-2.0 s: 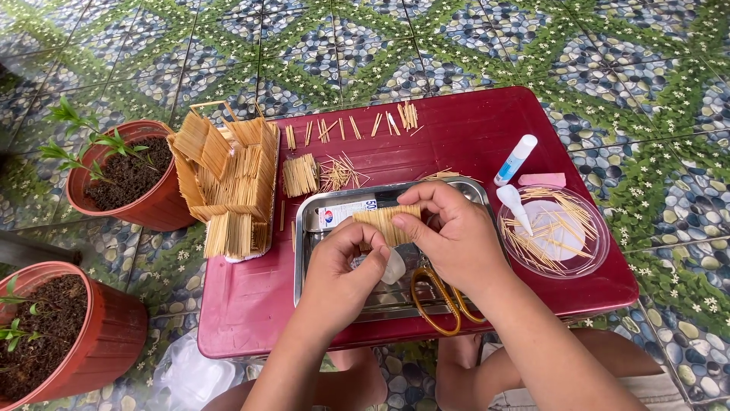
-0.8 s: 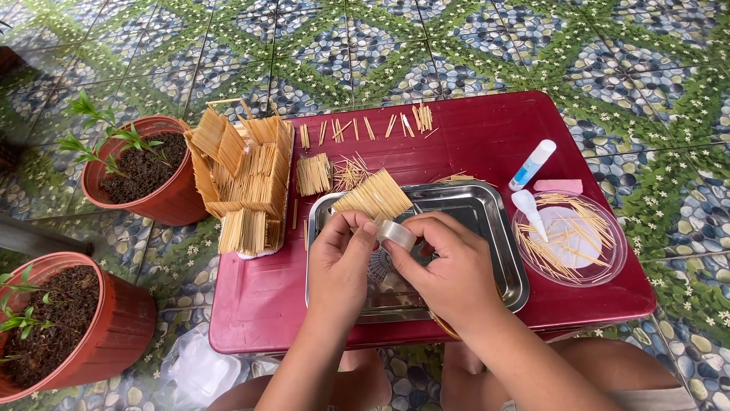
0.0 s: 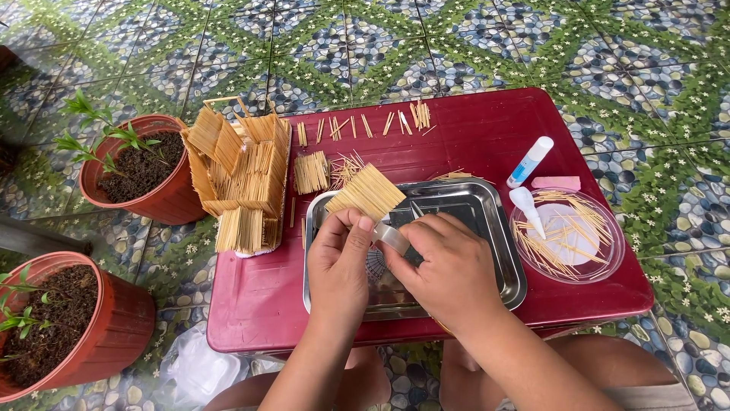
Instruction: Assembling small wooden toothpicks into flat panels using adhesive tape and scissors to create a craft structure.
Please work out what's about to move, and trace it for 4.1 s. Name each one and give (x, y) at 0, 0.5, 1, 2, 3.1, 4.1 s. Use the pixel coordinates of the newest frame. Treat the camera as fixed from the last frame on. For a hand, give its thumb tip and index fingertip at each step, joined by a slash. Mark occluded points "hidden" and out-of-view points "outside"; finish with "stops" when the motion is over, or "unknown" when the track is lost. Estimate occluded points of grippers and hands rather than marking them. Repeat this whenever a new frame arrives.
flat toothpick panel: (366, 195) (348, 194) (358, 211) (399, 221) (397, 218) (393, 217)
roll of clear tape: (390, 237) (392, 239) (407, 218) (427, 210) (418, 222) (414, 225)
left hand: (362, 216)/(363, 229) (349, 214)/(353, 224) (354, 215)/(359, 216) (386, 233)/(392, 218) (376, 235)/(356, 192) (376, 231)/(386, 206)
right hand: (385, 242)/(399, 243) (390, 242)/(402, 240) (412, 225)/(412, 213) (424, 214)/(423, 194) (413, 229)/(416, 210) (408, 235)/(410, 213)

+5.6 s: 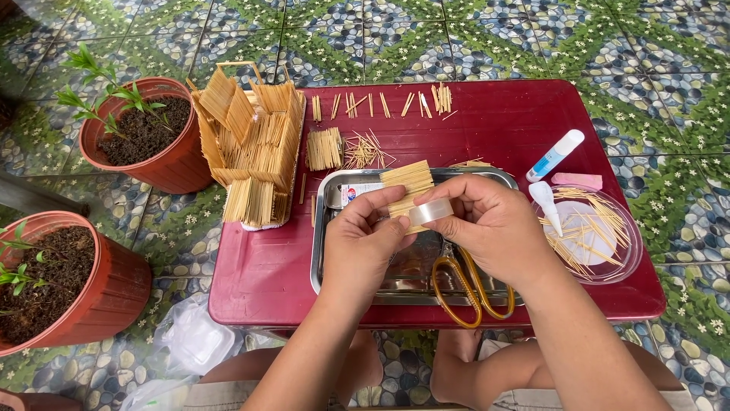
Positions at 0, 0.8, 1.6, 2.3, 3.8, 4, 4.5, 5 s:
flat toothpick panel: (409, 196) (401, 194) (395, 193) (386, 190) (380, 193) stops
left hand: (404, 221)/(399, 192) (398, 214)/(383, 185) (394, 212)/(381, 189) (397, 210)/(374, 184) (400, 208)/(381, 192) (403, 208)/(383, 192) (404, 202)/(390, 190) (413, 209)/(389, 198)
right hand: (423, 219)/(427, 198) (429, 222)/(431, 197) (428, 215)/(426, 207) (438, 215)/(432, 203) (441, 214)/(438, 207) (441, 214)/(437, 208) (440, 212)/(438, 208) (439, 218)/(436, 212)

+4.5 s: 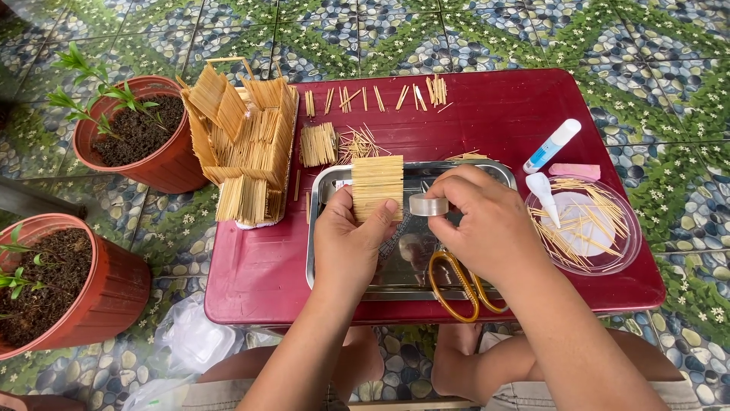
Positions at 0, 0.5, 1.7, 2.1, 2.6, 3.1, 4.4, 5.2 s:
flat toothpick panel: (378, 188) (374, 189) (366, 186) (365, 185) (363, 186) (362, 189) (364, 303) (367, 304)
roll of clear tape: (429, 205) (425, 208) (430, 208) (434, 206) (433, 206) (435, 204) (391, 244) (393, 240)
left hand: (399, 196)/(385, 185) (408, 204)/(384, 193) (392, 203)/(370, 191) (391, 203)/(368, 191) (390, 203)/(367, 191) (391, 205)/(371, 189) (367, 318)/(360, 312) (362, 312)/(358, 317)
right hand: (436, 206)/(434, 202) (435, 212)/(431, 206) (441, 212)/(439, 205) (444, 211)/(441, 202) (442, 209)/(440, 202) (443, 208)/(440, 199) (408, 242)/(377, 230) (412, 237)/(380, 225)

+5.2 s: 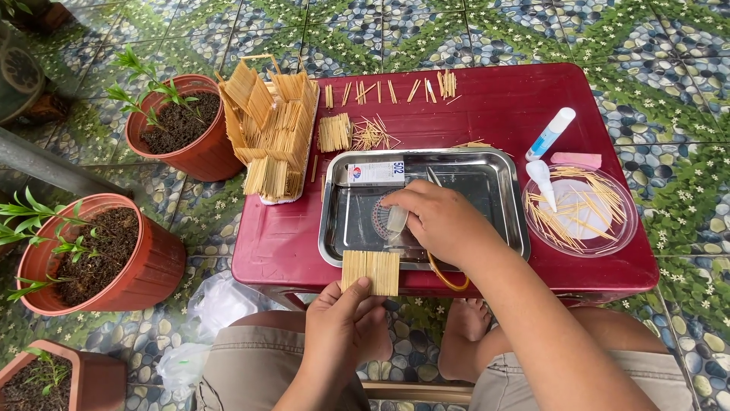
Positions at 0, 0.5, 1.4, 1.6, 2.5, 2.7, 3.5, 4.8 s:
flat toothpick panel: (371, 273) (379, 255) (379, 264) (379, 264) (379, 264) (379, 264) (378, 224) (385, 229)
roll of clear tape: (397, 218) (404, 204) (397, 210) (395, 209) (395, 204) (394, 202) (366, 160) (365, 154)
left hand: (365, 279)/(362, 284) (374, 264)/(369, 262) (370, 225)/(362, 216) (381, 211)/(379, 191) (398, 209)/(401, 183) (403, 208)/(403, 181) (379, 172)/(370, 142) (381, 168)/(359, 142)
right hand: (414, 215)/(386, 204) (420, 201)/(395, 189) (412, 205)/(393, 197) (413, 203)/(393, 194) (412, 206)/(406, 197) (410, 204)/(406, 191) (383, 207)/(381, 211) (388, 207)/(388, 218)

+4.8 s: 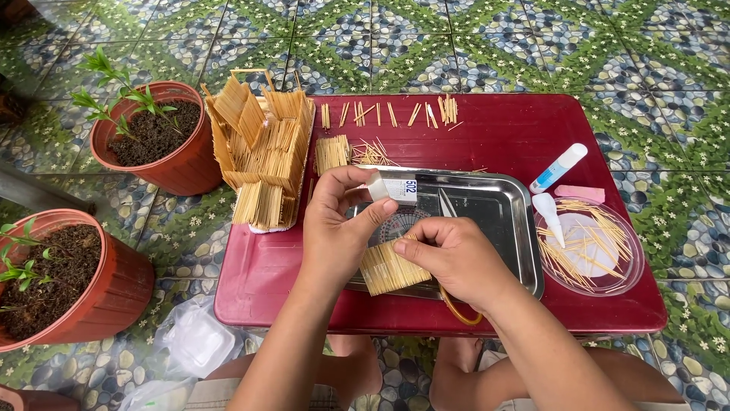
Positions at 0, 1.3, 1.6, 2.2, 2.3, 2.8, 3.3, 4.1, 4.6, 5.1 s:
flat toothpick panel: (394, 265) (390, 259) (390, 254) (389, 256) (389, 259) (393, 285) (395, 302) (393, 296) (386, 280) (388, 281)
roll of clear tape: (376, 186) (386, 182) (382, 179) (377, 178) (382, 181) (408, 206) (422, 224) (418, 221) (401, 200) (405, 201)
gold-handled scissors: (459, 274) (459, 274) (465, 260) (478, 248) (500, 241) (548, 262) (531, 268) (522, 271) (524, 221) (482, 213)
left hand: (394, 202)/(369, 172) (402, 238)/(381, 164) (401, 235)/(376, 161) (399, 235)/(375, 164) (402, 238)/(380, 163) (414, 269)/(413, 186) (418, 286)/(428, 203) (415, 282)/(421, 200) (403, 264)/(403, 182) (408, 266)/(406, 182)
right hand: (400, 243)/(399, 255) (406, 255)/(406, 225) (459, 244)/(470, 258) (483, 267)/(518, 275) (517, 261)/(516, 271) (548, 260)/(537, 279) (531, 285)/(529, 290) (519, 289)/(532, 297) (510, 226)/(542, 257) (470, 226)/(503, 245)

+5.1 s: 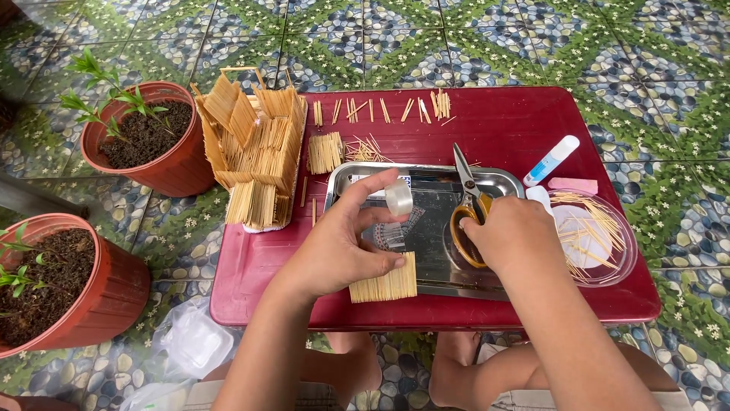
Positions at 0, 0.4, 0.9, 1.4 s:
roll of clear tape: (398, 198) (396, 197) (388, 200) (348, 190)
left hand: (402, 262)/(399, 178) (402, 262)/(397, 176) (393, 263)/(392, 184) (363, 196)/(347, 175)
right hand: (464, 220)/(497, 239) (422, 243)/(416, 244) (399, 291)/(414, 296) (414, 272)/(411, 275)

